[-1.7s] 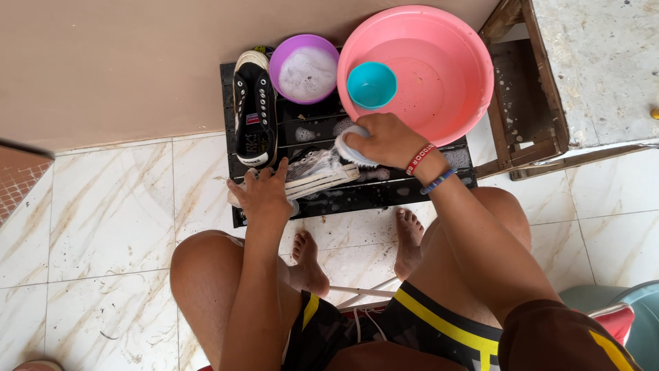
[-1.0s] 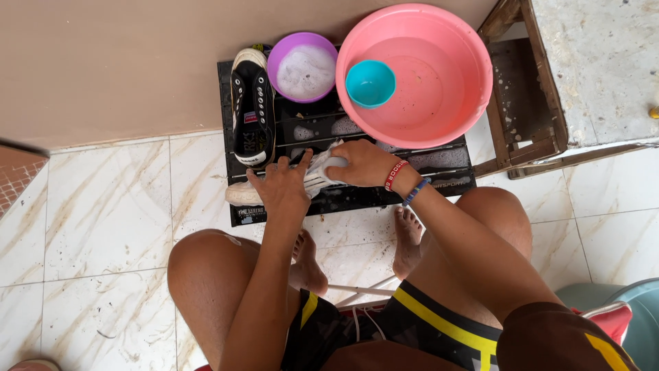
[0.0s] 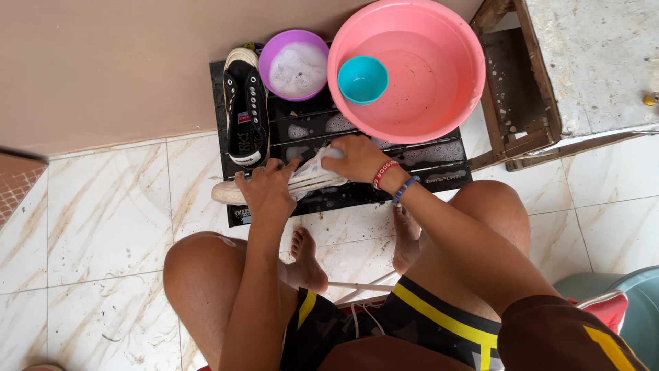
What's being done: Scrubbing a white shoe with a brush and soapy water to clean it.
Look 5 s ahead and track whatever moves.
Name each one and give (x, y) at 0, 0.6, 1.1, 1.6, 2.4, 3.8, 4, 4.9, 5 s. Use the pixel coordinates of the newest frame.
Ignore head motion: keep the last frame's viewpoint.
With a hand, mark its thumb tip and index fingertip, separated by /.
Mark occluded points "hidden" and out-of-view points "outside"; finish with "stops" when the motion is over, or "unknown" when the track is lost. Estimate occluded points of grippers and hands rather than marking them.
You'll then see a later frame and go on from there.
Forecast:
soapy white sneaker: (302, 176) (300, 181) (301, 180) (303, 178) (302, 178) (306, 181) (310, 187) (298, 181) (293, 178)
pale blue scrub brush: (329, 160) (317, 166) (318, 157) (328, 155) (331, 157) (332, 182) (332, 155) (320, 159) (318, 192)
left hand: (291, 198)/(294, 163) (290, 199)/(294, 165) (290, 200)/(295, 162) (290, 198)/(295, 161) (291, 198)/(294, 159) (337, 202)/(294, 141) (336, 203)/(301, 144) (330, 196)/(285, 141) (331, 206)/(286, 144)
right hand: (322, 163)/(334, 161) (309, 166)/(319, 165) (311, 151)/(321, 155) (319, 152)/(331, 155) (322, 158)/(335, 158) (316, 196)/(333, 185) (319, 167)/(335, 153) (301, 176)/(320, 163) (295, 206)/(313, 192)

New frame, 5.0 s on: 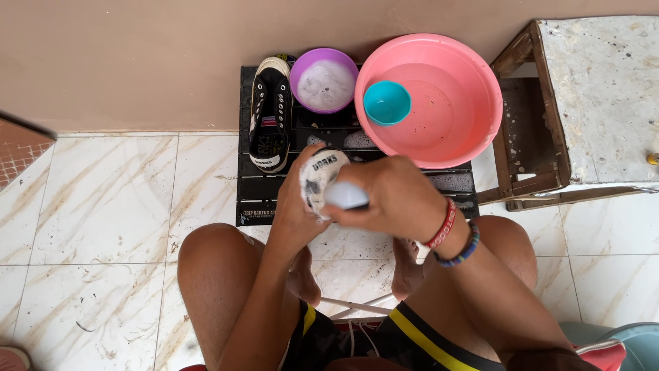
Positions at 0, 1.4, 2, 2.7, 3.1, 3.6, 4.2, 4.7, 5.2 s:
soapy white sneaker: (319, 180) (328, 198) (336, 190) (315, 187) (300, 177) (305, 180) (309, 174) (310, 175) (305, 178)
pale blue scrub brush: (346, 196) (333, 180) (349, 152) (327, 172) (319, 177) (326, 150) (342, 140) (341, 146) (355, 85)
left hand: (352, 212)/(316, 147) (352, 206)/(323, 152) (356, 210)/(326, 158) (348, 203)/(313, 148) (340, 200)/(303, 142) (336, 198)/(300, 139) (321, 206)/(277, 137) (318, 211)/(284, 133) (325, 213)/(284, 140)
right hand: (323, 206)/(340, 195) (312, 190)/(336, 176) (329, 161)/(352, 150) (300, 182)/(323, 171) (294, 187)/(315, 175) (300, 162)/(319, 151) (323, 135)/(339, 141) (328, 143)/(340, 148) (368, 58)/(367, 80)

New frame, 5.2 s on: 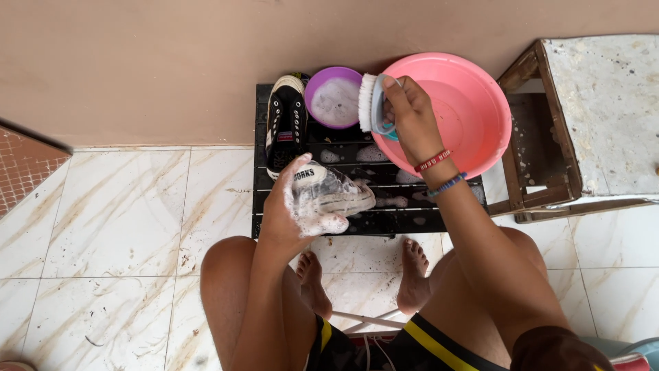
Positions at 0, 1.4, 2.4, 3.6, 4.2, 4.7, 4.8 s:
soapy white sneaker: (327, 193) (312, 171) (323, 177) (338, 188) (336, 190) stops
pale blue scrub brush: (375, 104) (340, 159) (344, 147) (352, 149) (344, 189) (338, 183) (342, 162)
left hand: (348, 226)/(308, 156) (338, 199)/(299, 139) (352, 204)/(308, 144) (374, 220)/(333, 153) (378, 210)/(342, 163) (371, 202)/(334, 165) (377, 217)/(334, 164)
right hand: (388, 80)/(386, 99) (332, 164)/(335, 162) (329, 151)/(339, 150) (337, 155)/(349, 149) (334, 198)/(350, 191) (324, 192)/(340, 186) (329, 171)/(342, 162)

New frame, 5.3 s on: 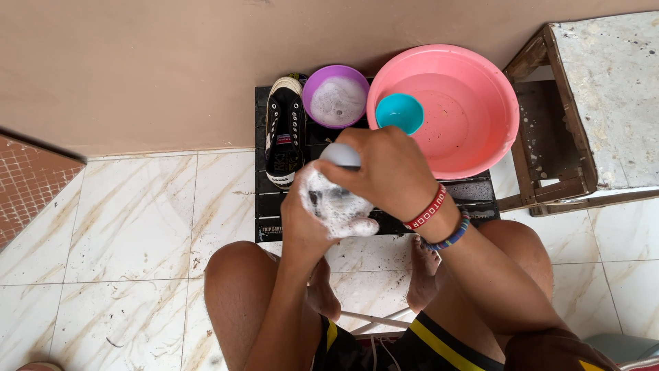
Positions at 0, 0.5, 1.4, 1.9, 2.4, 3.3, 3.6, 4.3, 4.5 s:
soapy white sneaker: (333, 200) (330, 197) (319, 192) (296, 180) (297, 182) (301, 183) (309, 181) (306, 178) (309, 176)
pale blue scrub brush: (340, 158) (343, 154) (337, 154) (330, 157) (332, 168) (342, 176) (346, 158) (334, 178) (336, 169)
left hand: (374, 237)/(338, 176) (371, 227)/(326, 171) (354, 220)/(307, 164) (331, 190)/(280, 153) (340, 192)/(307, 152) (332, 199)/(295, 146) (328, 200)/(278, 149) (283, 185)/(291, 144) (279, 180)/(297, 147)
right hand: (324, 163)/(341, 156) (328, 161)/(346, 154) (320, 163)/(334, 157) (315, 162)/(327, 160) (320, 172)/(327, 170) (330, 178)/(338, 179) (337, 151)/(343, 157) (328, 187)/(332, 184) (328, 173)/(335, 173)

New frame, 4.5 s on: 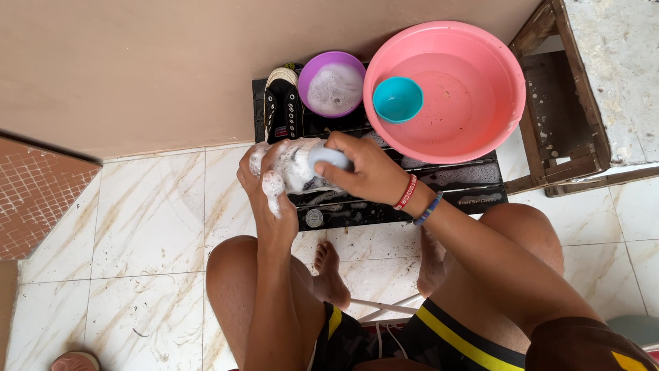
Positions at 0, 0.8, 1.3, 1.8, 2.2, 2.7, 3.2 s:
soapy white sneaker: (299, 169) (304, 161) (302, 164) (303, 157) (302, 161) (308, 162) (309, 160)
pale blue scrub brush: (327, 161) (326, 173) (324, 173) (320, 170) (319, 172) (312, 186) (321, 182)
left hand: (268, 175)/(285, 141) (290, 177)/(289, 141) (297, 186)/(287, 148) (308, 179)/(290, 147) (294, 162)/(284, 148) (275, 167)/(272, 152) (298, 169)/(286, 151)
right hand: (320, 165)/(327, 164) (313, 178)/(334, 185) (310, 179)/(331, 184) (308, 177)/(323, 182) (309, 178)/(327, 183) (298, 191)/(307, 193) (309, 189)/(323, 190)

